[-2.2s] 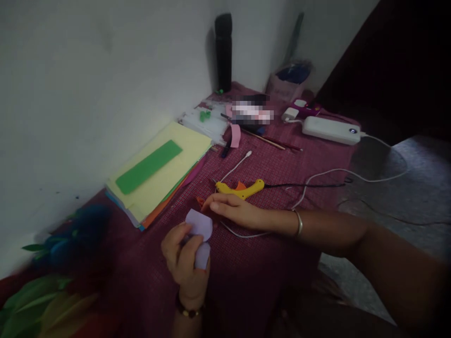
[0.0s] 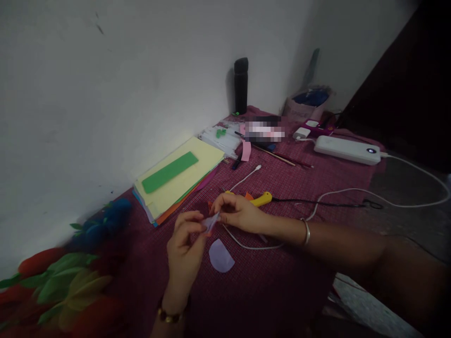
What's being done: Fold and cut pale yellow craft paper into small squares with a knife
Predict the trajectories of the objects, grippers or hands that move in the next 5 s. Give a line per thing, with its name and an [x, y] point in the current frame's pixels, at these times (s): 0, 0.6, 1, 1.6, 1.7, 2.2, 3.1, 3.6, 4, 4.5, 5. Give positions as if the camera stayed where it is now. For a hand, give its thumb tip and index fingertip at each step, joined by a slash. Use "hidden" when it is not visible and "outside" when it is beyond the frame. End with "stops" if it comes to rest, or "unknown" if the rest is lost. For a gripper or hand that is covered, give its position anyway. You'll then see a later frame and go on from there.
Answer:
bunch of lilac petal cutouts: [211, 222] [209, 218] [206, 216] [179, 213] [190, 214] [208, 218] [214, 234] [191, 229] [206, 232] [207, 224] [174, 220]
orange petal cutouts: hidden [209, 230] [208, 230] [203, 202] [206, 197] [206, 204] [215, 215] [219, 203] [220, 206] hidden hidden
left hand: [206, 231]/[207, 227] [200, 219]/[198, 212] [206, 221]/[193, 216] [182, 217]/[179, 221] [197, 219]/[191, 222] [211, 221]/[210, 222] [219, 233]/[214, 221] [191, 229]/[191, 225] [201, 231]/[204, 226] [199, 222]/[199, 222] [178, 219]/[160, 208]
right hand: [213, 218]/[217, 214] [212, 213]/[217, 216] [213, 211]/[214, 217] [213, 203]/[218, 205] [213, 207]/[218, 206] [213, 219]/[216, 215] [219, 226]/[217, 220] [220, 208]/[217, 199] [212, 223]/[218, 226] [217, 213]/[219, 213] [226, 212]/[217, 213]

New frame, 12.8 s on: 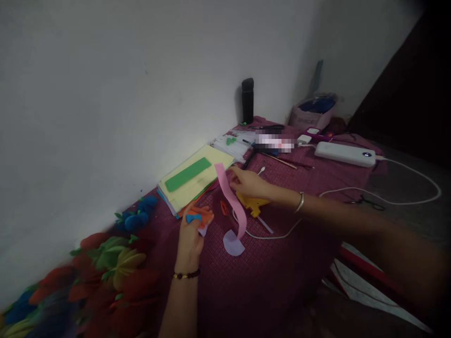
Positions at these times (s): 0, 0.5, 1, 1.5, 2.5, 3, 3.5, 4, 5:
bunch of lilac petal cutouts: [202, 230] [201, 231] [193, 226] [213, 231] [215, 234] stops
orange petal cutouts: [203, 216] [213, 204] [219, 193] [221, 202] [220, 206] stops
blue petal cutouts: [193, 218] [204, 208] [192, 206] [213, 213] [216, 212] [217, 203] [212, 212] [212, 211] [218, 214]
left hand: [204, 219]/[196, 202] [208, 211]/[205, 208] [194, 207]/[190, 213] [215, 209]/[212, 216] [219, 213]/[217, 220] [219, 213]/[218, 218] [214, 213]/[216, 224] [213, 212]/[216, 226] [212, 212]/[220, 226]
right hand: [231, 186]/[226, 179] [217, 200]/[222, 202] [228, 189]/[227, 189] [218, 223]/[212, 216] [221, 213]/[220, 214] [223, 196]/[224, 200] [220, 219]/[216, 216] [219, 219]/[219, 218] [220, 214]/[224, 217]

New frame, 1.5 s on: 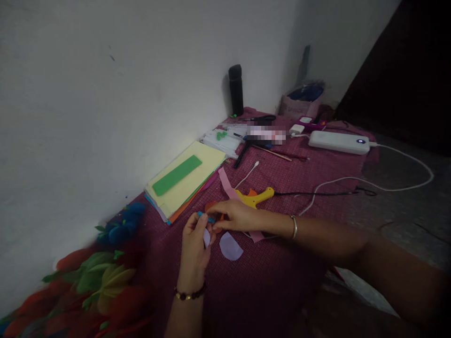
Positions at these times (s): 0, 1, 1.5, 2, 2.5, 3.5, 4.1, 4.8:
bunch of lilac petal cutouts: [206, 238] [209, 242] [209, 239] [207, 240] [209, 239] [211, 240] [214, 245] [217, 247]
blue petal cutouts: [206, 218] [209, 217] [210, 206] [205, 217] [205, 216] [211, 218] [211, 217] [214, 219]
left hand: [208, 214]/[205, 222] [212, 218]/[210, 226] [212, 217]/[211, 222] [206, 218]/[211, 229] [205, 217]/[211, 231] [205, 217]/[215, 232] [218, 221]/[217, 234] [223, 223]/[219, 235]
right hand: [212, 229]/[205, 221] [215, 218]/[214, 218] [216, 199]/[218, 202] [213, 225]/[209, 222] [212, 225]/[213, 223] [213, 219]/[218, 221] stops

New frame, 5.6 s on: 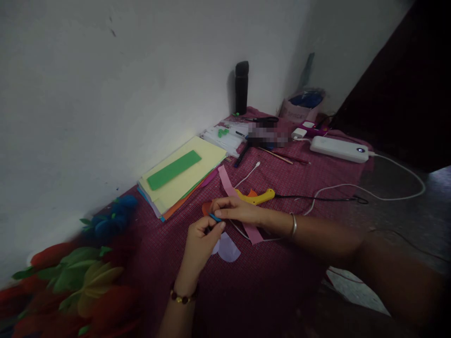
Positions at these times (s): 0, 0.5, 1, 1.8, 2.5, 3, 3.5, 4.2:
bunch of lilac petal cutouts: [216, 247] [213, 245] [207, 240] [207, 242] [207, 241] [213, 239] [206, 237] [214, 241]
blue petal cutouts: [215, 218] [211, 209] [210, 216] [213, 217] [213, 216] [210, 211] [204, 215] [210, 210]
left hand: [223, 224]/[217, 236] [218, 219]/[208, 232] [212, 216]/[210, 220] [215, 218]/[211, 225] [214, 217]/[211, 218] [214, 215]/[210, 211] [207, 217]/[200, 212] [211, 215]/[213, 220]
right hand: [214, 215]/[217, 219] [214, 204]/[218, 210] [216, 205]/[218, 215] [220, 208]/[215, 218] [214, 212]/[213, 217] [214, 213]/[219, 213] [217, 205]/[220, 206] [223, 213]/[216, 212]

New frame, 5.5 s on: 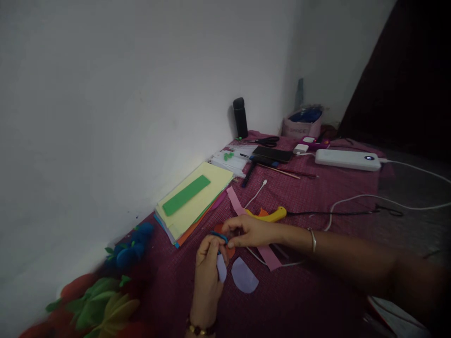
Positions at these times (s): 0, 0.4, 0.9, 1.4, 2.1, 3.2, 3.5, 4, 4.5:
bunch of lilac petal cutouts: [221, 268] [216, 264] [224, 265] [219, 269] [217, 265] [189, 260] [155, 278] [203, 273] outside
blue petal cutouts: [219, 237] [219, 229] [221, 236] [220, 237] [222, 236] [212, 233] [205, 242] stops
left hand: [217, 237]/[222, 247] [212, 236]/[210, 236] [226, 237]/[223, 242] [220, 241]/[218, 251] [221, 242]/[216, 236] [187, 231]/[193, 228] [112, 253]/[151, 234] [176, 260]/[197, 248] [213, 336]/[236, 334]
right hand: [229, 250]/[226, 243] [227, 230]/[230, 230] [227, 234]/[227, 236] [234, 242]/[226, 239] [233, 230]/[226, 231] [217, 230]/[220, 233] [203, 231]/[194, 224] [207, 279]/[203, 275] outside

